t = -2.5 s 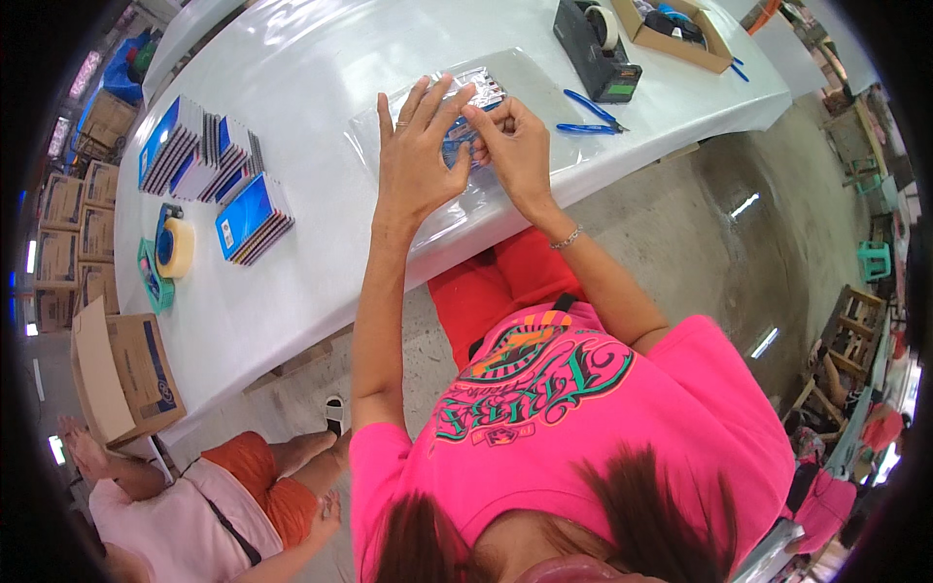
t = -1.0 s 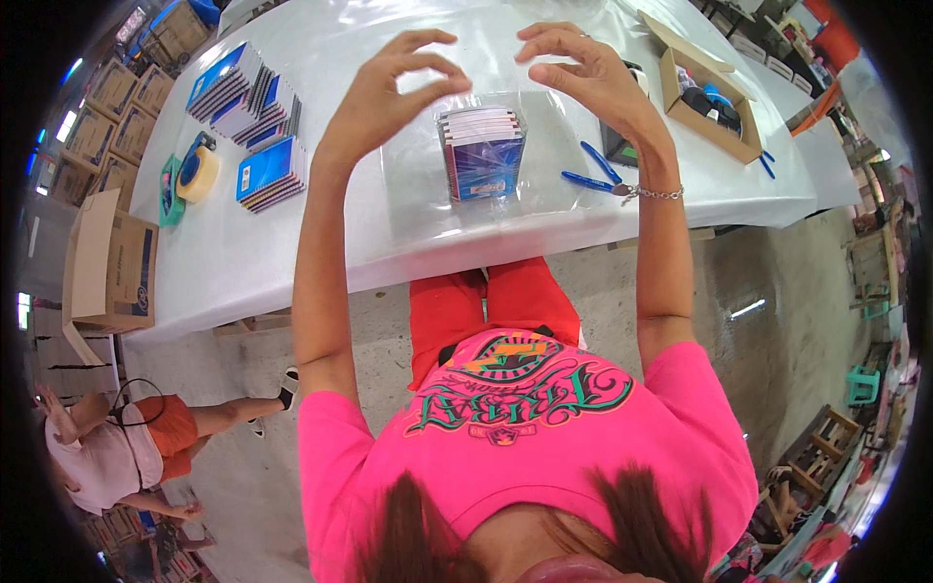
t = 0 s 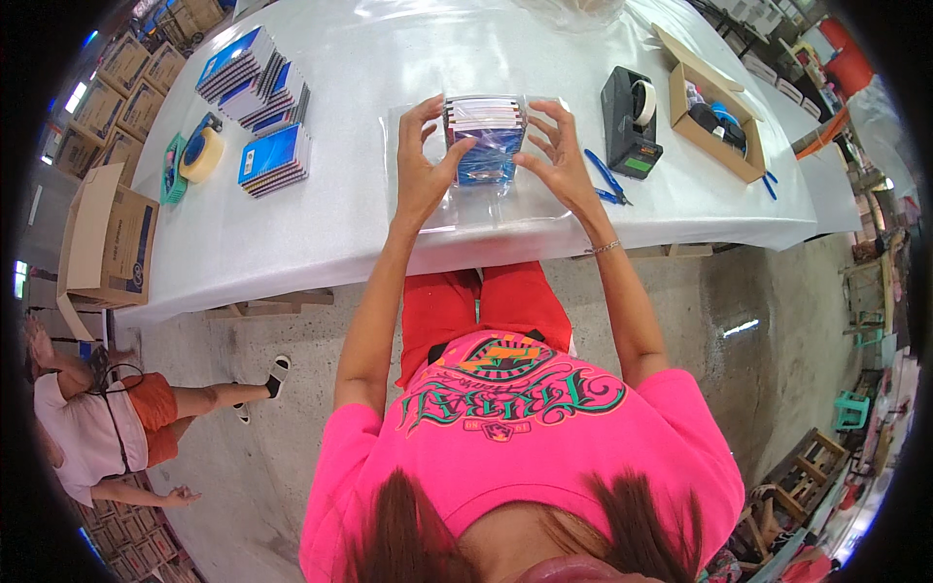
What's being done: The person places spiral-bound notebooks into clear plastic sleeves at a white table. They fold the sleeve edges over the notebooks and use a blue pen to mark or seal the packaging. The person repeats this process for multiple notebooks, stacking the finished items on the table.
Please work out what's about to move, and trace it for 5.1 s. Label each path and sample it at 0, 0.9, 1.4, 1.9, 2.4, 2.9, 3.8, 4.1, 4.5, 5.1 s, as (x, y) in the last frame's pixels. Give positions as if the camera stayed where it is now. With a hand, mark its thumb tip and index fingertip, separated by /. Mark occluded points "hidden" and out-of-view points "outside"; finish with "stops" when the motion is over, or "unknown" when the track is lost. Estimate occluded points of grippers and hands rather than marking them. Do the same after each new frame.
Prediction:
plastic-wrapped notebook bundle with purple cover: (485, 140) (487, 149) (486, 142) (485, 150) (494, 142) (506, 140) (496, 137) (489, 137) stops
left hand: (475, 143)/(442, 96) (478, 114)/(478, 102) (474, 109)/(479, 97) (478, 118)/(484, 111) (491, 137)/(493, 128) (500, 135)/(500, 128) (496, 136)/(490, 130) (486, 132)/(483, 127) (489, 134)/(489, 128) (482, 145)/(501, 111)
right hand: (513, 161)/(539, 100) (496, 118)/(495, 107) (503, 110)/(489, 97) (504, 135)/(496, 111) (644, 122)/(651, 119) (671, 145)/(671, 153) (675, 189)/(674, 196) (568, 118)/(562, 134) (501, 116)/(510, 137) (504, 126)/(515, 148)

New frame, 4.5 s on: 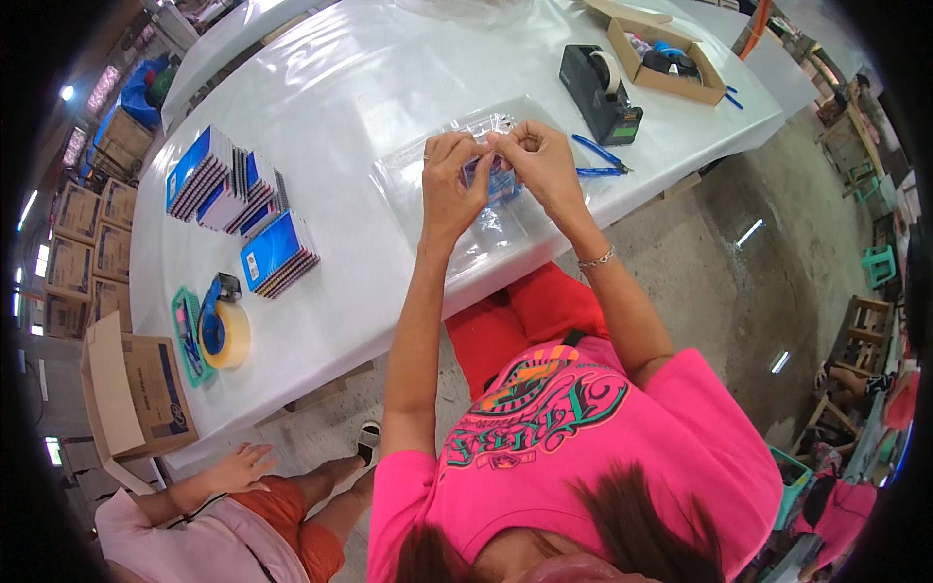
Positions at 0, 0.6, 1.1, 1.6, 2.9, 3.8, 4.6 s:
plastic-wrapped notebook bundle with purple cover: (496, 168) (490, 166) (496, 162) (418, 213) (267, 368) stops
stack of blue spiral notebooks: (277, 254) (277, 254) (277, 254) (277, 254) (307, 263) (497, 171) (491, 172)
left hand: (488, 157)/(486, 151) (485, 170)/(492, 131) (502, 161)/(492, 130) (431, 240)/(395, 174) (316, 276)/(292, 286) (511, 189)/(448, 159) (496, 204)/(443, 173)
right hand: (494, 135)/(508, 153) (498, 143)/(516, 161) (499, 169)/(534, 163) (548, 154)/(552, 151) (310, 257)/(332, 255) (518, 196)/(497, 144) (509, 199)/(496, 143)

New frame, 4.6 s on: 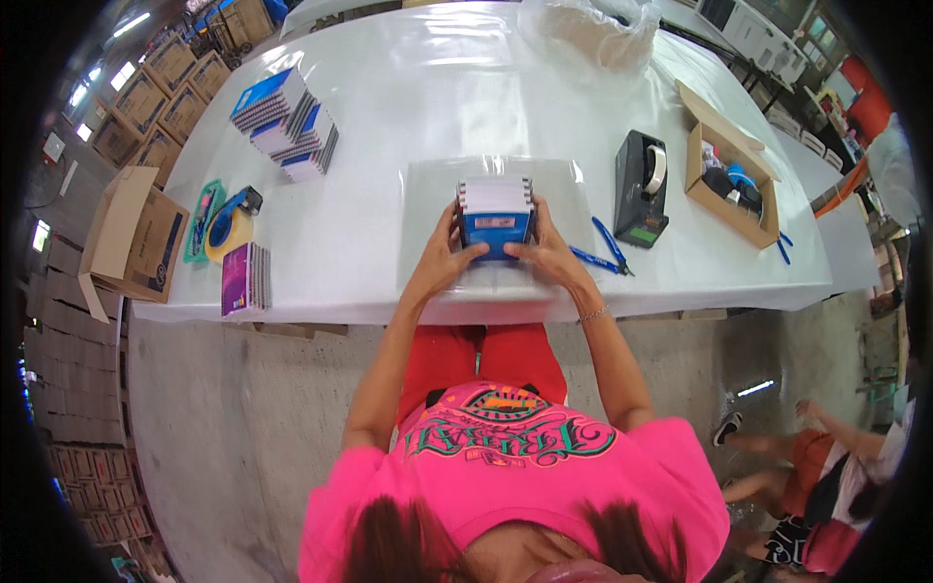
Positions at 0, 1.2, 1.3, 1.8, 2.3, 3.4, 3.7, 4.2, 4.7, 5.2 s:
clear plastic wrapping sheet: (496, 230) (496, 230) (496, 230) (491, 232) (494, 229) (498, 229) (490, 228) (479, 223) stops
blue-handled cutting pliers: (606, 254) (606, 254) (606, 254) (593, 249) (610, 247) (570, 284) stops
left hand: (489, 247)/(462, 199) (490, 203)/(467, 208) (489, 204)/(465, 209) (570, 252)/(566, 240) (580, 257)/(569, 253) (545, 296)/(545, 272) (482, 265)/(487, 255) (433, 208)/(421, 203) (422, 201)/(415, 199) (434, 190)/(423, 186)
right hand: (503, 248)/(520, 193) (506, 208)/(509, 210) (504, 208)/(510, 207) (596, 232)/(604, 221) (617, 261)/(624, 250) (568, 220)/(589, 188) (556, 179)/(559, 171) (490, 200)/(512, 185) (503, 192)/(510, 190) (513, 187)/(511, 183)

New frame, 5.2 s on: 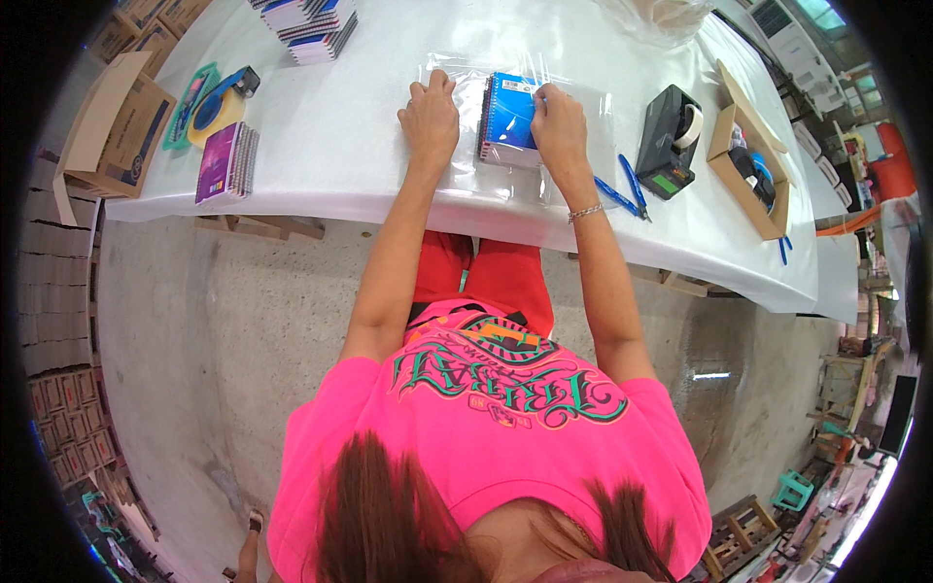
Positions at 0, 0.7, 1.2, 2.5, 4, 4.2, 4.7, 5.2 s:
clear plastic wrapping sheet: (497, 131) (499, 131) (501, 130) (520, 134) stops
left hand: (453, 89)/(442, 84) (459, 96)/(442, 93) (459, 86)/(438, 85) (521, 89)/(511, 87) (518, 158)/(523, 102) (518, 158)/(522, 103) (516, 142)/(514, 85) (501, 129)/(497, 103)
right hand: (542, 102)/(540, 98) (541, 105)/(527, 97) (511, 95)/(545, 112) (534, 95)/(536, 99) (530, 110)/(532, 117) (526, 110)/(528, 117) (521, 139)/(519, 107) (545, 121)/(564, 85)

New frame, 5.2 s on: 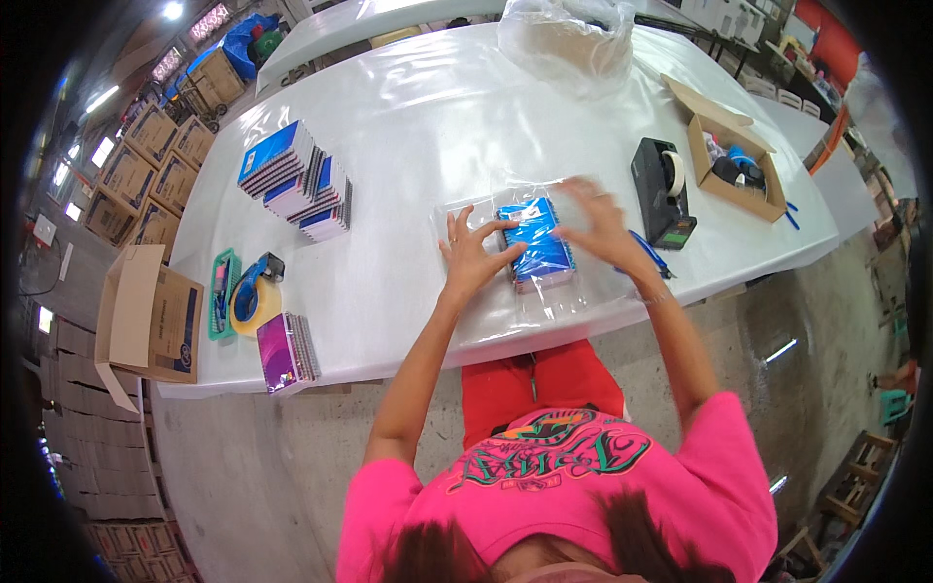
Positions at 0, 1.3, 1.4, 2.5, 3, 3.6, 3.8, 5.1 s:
stack of blue spiral notebooks: (535, 242) (538, 245) (537, 244) (537, 240) (544, 242) (540, 261) (540, 261) (534, 256)
left hand: (524, 252)/(511, 228) (529, 252)/(514, 229) (529, 255)/(514, 232) (518, 250)/(501, 227) (529, 230)/(480, 193) (514, 222)/(512, 211) (485, 224)/(472, 198) (526, 232)/(514, 206)
right hand: (558, 231)/(561, 190) (699, 233)/(702, 243) (700, 233)/(706, 243) (524, 234)/(558, 216) (558, 232)/(572, 185) (564, 206)/(558, 190) (592, 208)/(596, 179) (543, 220)/(539, 192)

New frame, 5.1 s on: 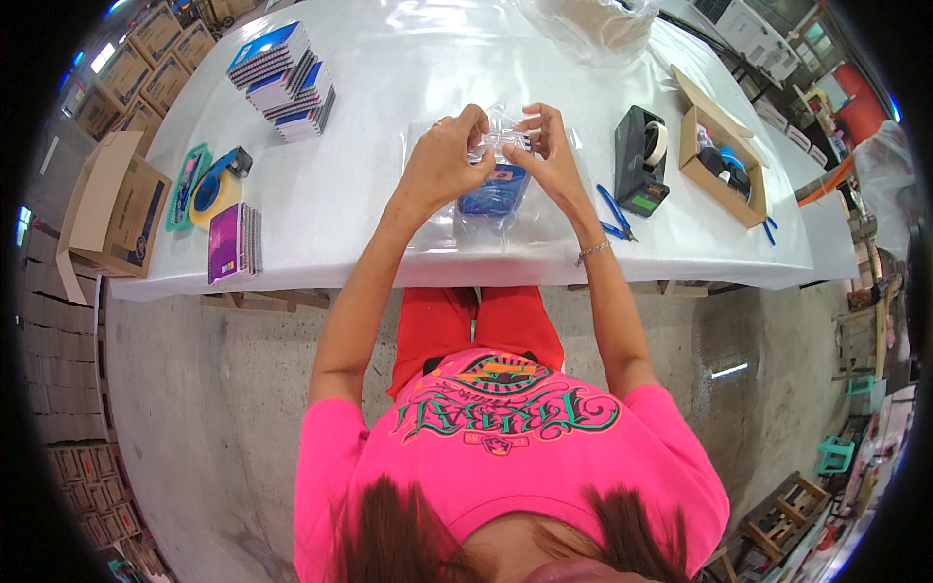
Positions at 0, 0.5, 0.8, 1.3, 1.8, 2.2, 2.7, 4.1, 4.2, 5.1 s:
stack of blue spiral notebooks: (493, 175) (492, 176) (495, 179) (508, 171) (504, 171) (503, 171) (503, 172) (503, 121) (499, 138) (492, 173)
clear plastic wrapping sheet: (493, 166) (492, 176) (494, 179) (507, 174) (503, 174) (503, 174) (502, 174) (510, 119) (500, 133) (495, 161)
left hand: (490, 154)/(484, 127) (486, 144)/(487, 134) (488, 163)/(493, 143) (488, 171)/(504, 164) (486, 171)/(494, 166) (484, 175)/(495, 175) (486, 181)/(499, 176) (467, 124)/(444, 82) (473, 170)/(449, 125) (472, 124)/(487, 100)
right hand: (510, 146)/(512, 121) (509, 152)/(497, 134) (503, 170)/(497, 140) (670, 177)/(681, 182) (671, 183)/(668, 187) (668, 209)/(663, 213) (549, 171)/(544, 185) (506, 157)/(542, 114) (506, 168)/(531, 99) (517, 129)/(507, 109)

